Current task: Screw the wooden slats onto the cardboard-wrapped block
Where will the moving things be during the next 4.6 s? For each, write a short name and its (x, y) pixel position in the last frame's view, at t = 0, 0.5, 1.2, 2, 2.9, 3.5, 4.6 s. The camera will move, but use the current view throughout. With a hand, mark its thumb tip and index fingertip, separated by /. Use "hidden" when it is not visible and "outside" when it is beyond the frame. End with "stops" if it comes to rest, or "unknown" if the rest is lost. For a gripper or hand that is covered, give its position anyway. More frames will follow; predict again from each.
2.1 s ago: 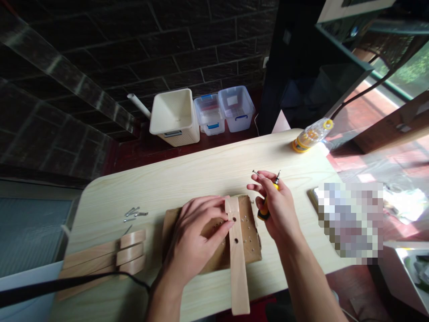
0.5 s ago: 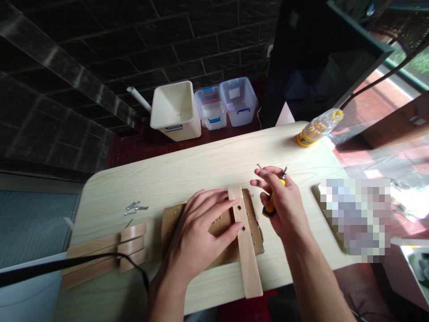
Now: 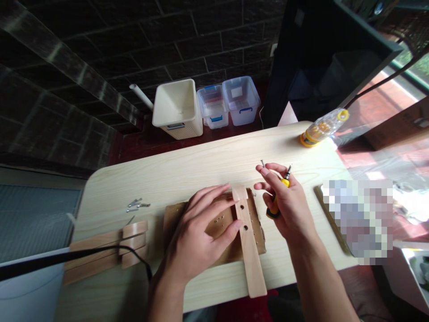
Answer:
yellow and black screwdriver: (282, 190) (282, 190) (275, 212) (281, 195) (269, 197) (269, 197) (267, 202)
small metal screw: (263, 164) (268, 163) (239, 224) (239, 210) hidden hidden hidden
left hand: (234, 219)/(239, 202) (230, 218)/(233, 208) (236, 230)/(237, 227) (233, 217)/(238, 213) (238, 215)/(247, 210) (241, 215)/(249, 209) (240, 216)/(244, 205)
right hand: (262, 168)/(268, 166) (266, 167)/(265, 163) (241, 236)/(252, 225) (259, 183)/(257, 181) (247, 201)/(244, 190) (247, 201)/(245, 192) (243, 212)/(244, 209)

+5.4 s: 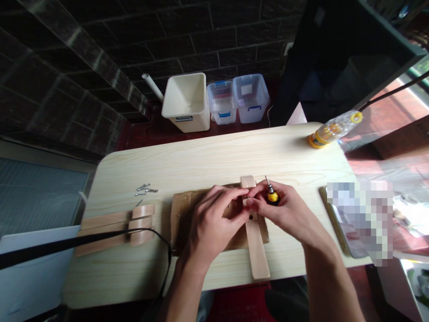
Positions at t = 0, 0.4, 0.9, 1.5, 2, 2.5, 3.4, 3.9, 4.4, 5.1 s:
right hand: (248, 203)/(249, 201) (247, 202)/(247, 201) (246, 205)/(250, 202) (246, 204)/(253, 203) (246, 200)/(252, 202) (246, 199)/(251, 202) (246, 198)/(251, 202) (245, 198)/(252, 203) (246, 197)/(254, 202) (255, 191)/(259, 200)

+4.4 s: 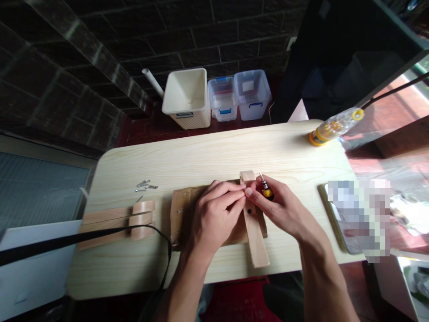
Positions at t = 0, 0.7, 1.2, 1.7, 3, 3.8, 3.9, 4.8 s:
right hand: (245, 194)/(254, 200) (254, 189)/(258, 197) (245, 193)/(260, 197) stops

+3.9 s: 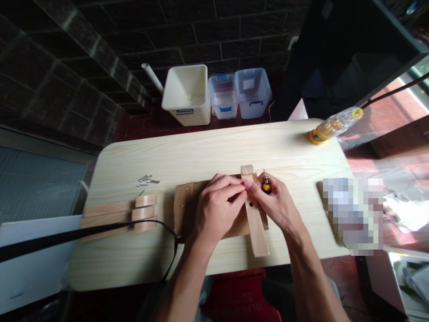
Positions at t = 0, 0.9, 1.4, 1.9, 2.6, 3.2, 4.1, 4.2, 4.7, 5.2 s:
yellow and black screwdriver: (266, 185) (267, 185) (268, 185) (267, 184) (270, 185) (270, 185) (270, 184) (272, 189) (280, 183) (288, 175)
right hand: (244, 185)/(259, 193) (245, 186)/(260, 194) (245, 186)/(258, 193) (245, 186)/(256, 193) (248, 186)/(262, 193) (247, 185)/(261, 194) (253, 179)/(262, 192) (269, 170)/(264, 186) (283, 164)/(274, 158) (292, 159)/(280, 159)

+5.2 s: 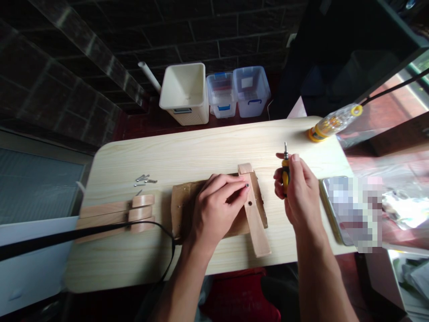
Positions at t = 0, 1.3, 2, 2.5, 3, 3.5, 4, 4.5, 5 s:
yellow and black screwdriver: (286, 174) (289, 177) (276, 182) (263, 182) (245, 185) (251, 181) (252, 183) stops
right hand: (290, 157)/(278, 157) (274, 164)/(275, 180) (253, 176)/(261, 184) (241, 184)/(240, 163) (247, 192)/(226, 163) (260, 196)/(244, 169) (257, 201)/(246, 173) (255, 206)/(242, 181) (265, 201)/(248, 181)

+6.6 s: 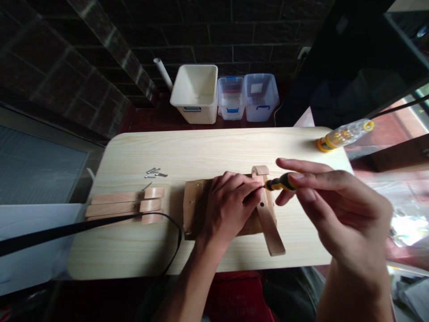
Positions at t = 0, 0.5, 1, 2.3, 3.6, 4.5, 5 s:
right hand: (293, 195)/(291, 182) (293, 196)/(294, 181) (292, 194)/(297, 177) (290, 194)/(299, 182) (288, 196)/(297, 186) (286, 193)/(296, 178) (284, 198)/(287, 190)

